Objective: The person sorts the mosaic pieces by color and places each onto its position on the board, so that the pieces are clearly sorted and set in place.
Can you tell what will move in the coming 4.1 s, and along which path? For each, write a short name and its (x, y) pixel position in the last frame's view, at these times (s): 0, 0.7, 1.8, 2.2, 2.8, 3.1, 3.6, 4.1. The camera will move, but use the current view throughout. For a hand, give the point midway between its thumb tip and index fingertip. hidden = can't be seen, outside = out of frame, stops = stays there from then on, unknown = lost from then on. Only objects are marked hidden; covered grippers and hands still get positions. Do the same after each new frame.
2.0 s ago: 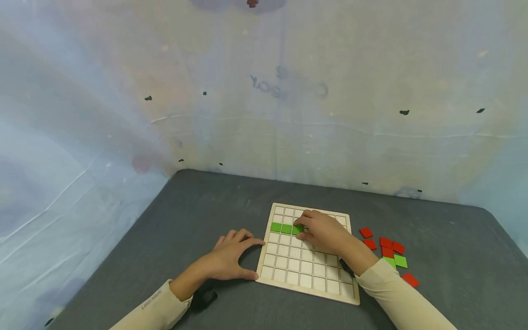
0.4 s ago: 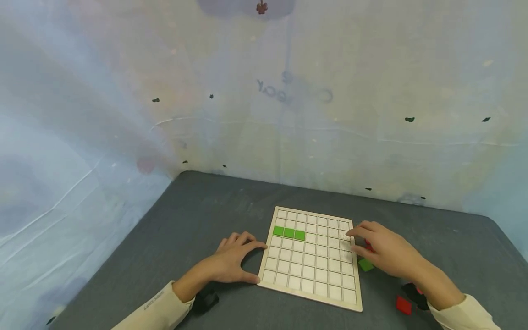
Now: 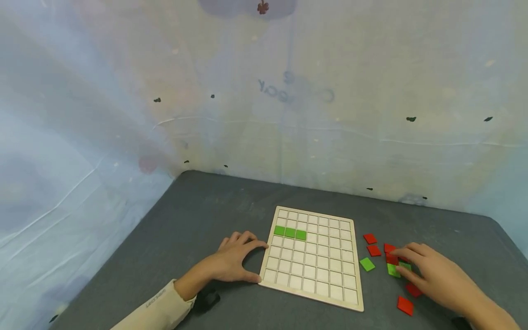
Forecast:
green square tile: (406, 267) (406, 267) (408, 269) (411, 266) (414, 266) (412, 267) (401, 266) (383, 255)
right hand: (390, 268) (401, 275) (405, 275) (408, 271) (412, 271) (407, 271) (396, 271) (378, 258)

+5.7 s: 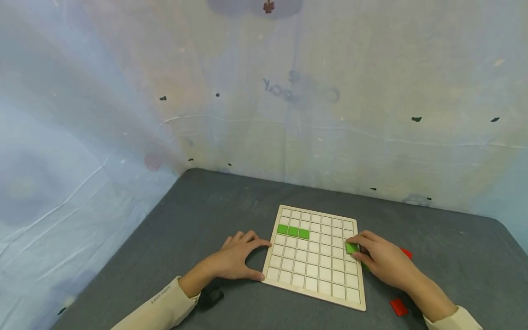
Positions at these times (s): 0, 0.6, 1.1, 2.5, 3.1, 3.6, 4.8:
green square tile: (351, 247) (347, 245) (341, 242) (321, 235) (317, 236) stops
right hand: (347, 252) (342, 249) (336, 246) (315, 239) (312, 239) (310, 239) (325, 243)

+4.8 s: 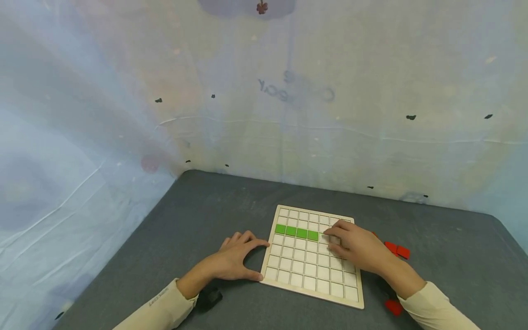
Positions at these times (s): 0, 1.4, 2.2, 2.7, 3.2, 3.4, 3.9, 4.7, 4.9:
right hand: (323, 243) (365, 269) (369, 275) (368, 274) (370, 273) (372, 269) stops

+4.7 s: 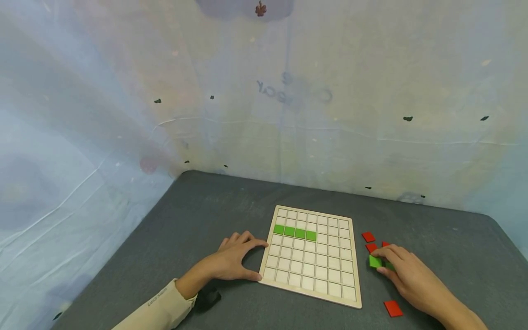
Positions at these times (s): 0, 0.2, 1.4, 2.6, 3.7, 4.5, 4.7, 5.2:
green square tile: (375, 261) (375, 262) (365, 259) (355, 252) (347, 246) (337, 243) (334, 242) (329, 239)
right hand: (372, 266) (372, 265) (361, 262) (351, 256) (343, 250) (333, 246) (330, 245) (324, 241)

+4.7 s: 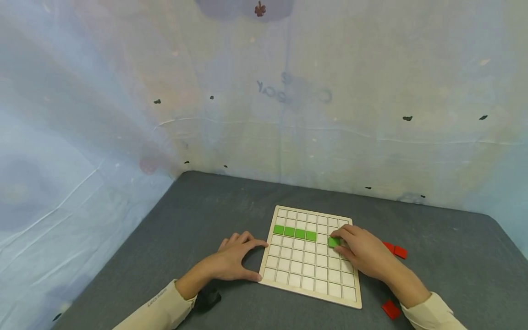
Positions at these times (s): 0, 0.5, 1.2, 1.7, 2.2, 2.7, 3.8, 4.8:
green square tile: (334, 242) (329, 240) (321, 237) stops
right hand: (330, 246) (324, 241) (318, 241) (319, 240) unknown

